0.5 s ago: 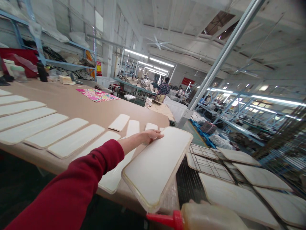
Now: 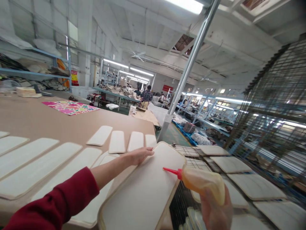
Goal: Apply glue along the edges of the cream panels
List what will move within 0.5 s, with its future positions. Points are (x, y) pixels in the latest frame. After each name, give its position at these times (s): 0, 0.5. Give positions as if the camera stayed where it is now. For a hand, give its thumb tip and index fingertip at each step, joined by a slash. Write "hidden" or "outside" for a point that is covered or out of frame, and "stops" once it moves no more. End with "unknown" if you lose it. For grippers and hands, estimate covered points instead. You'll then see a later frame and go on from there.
cream rounded rectangular panel: (142, 192) (148, 194)
glue squeeze bottle with red nozzle: (200, 181) (210, 190)
right hand: (205, 183)/(214, 176) (213, 197)/(220, 188)

